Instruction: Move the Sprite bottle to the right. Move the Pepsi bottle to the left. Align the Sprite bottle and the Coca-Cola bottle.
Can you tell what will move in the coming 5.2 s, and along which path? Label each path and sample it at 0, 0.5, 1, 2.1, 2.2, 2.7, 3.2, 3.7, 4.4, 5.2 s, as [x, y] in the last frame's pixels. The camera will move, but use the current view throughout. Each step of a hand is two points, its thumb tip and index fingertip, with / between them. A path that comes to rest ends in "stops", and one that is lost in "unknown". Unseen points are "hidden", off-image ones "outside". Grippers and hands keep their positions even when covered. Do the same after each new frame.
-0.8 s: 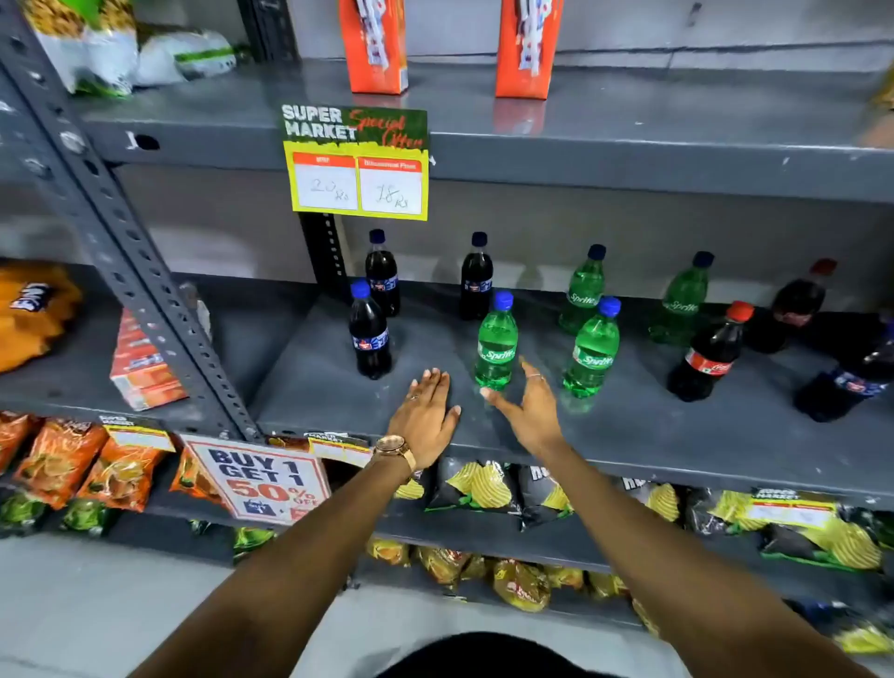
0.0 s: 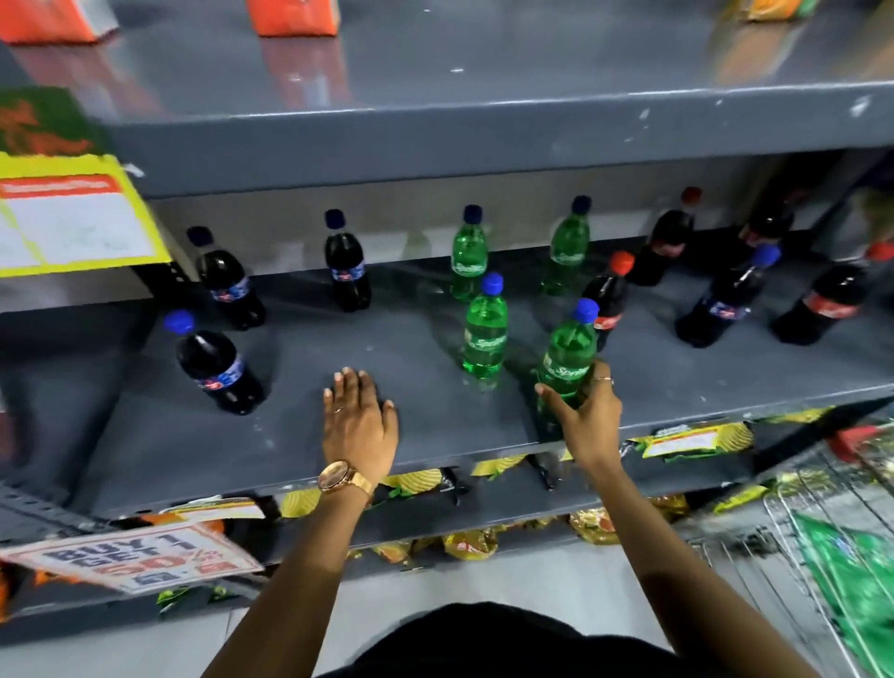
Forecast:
green Sprite bottle: [568, 356] [555, 328] [553, 328] [553, 328] [553, 328] [553, 328] [553, 328] [553, 328] [553, 328] [628, 317]
Pepsi bottle with blue cap: [725, 302] [725, 302] [725, 302] [661, 378] [604, 397] [383, 369] [360, 341] stops
Coca-Cola bottle with red cap: [605, 303] [605, 303] [605, 303] [605, 303] [605, 303] [605, 303] [605, 303] [605, 303] [605, 303] [729, 310]
left hand: [386, 401]/[358, 371] [388, 399]/[360, 371] [391, 396]/[362, 369] [391, 399]/[363, 372] [391, 404]/[363, 375] [348, 408]/[322, 375] [344, 400]/[319, 367] [343, 403]/[320, 368] [572, 410]/[531, 366] [657, 342]/[606, 338]
right hand: [538, 388]/[570, 364] [536, 364]/[567, 328] [582, 351]/[626, 322] [618, 404]/[648, 391] [563, 429]/[593, 408] [358, 409]/[386, 380] [334, 383]/[367, 353] [330, 382]/[366, 349] [589, 371]/[629, 354] [690, 343]/[712, 325]

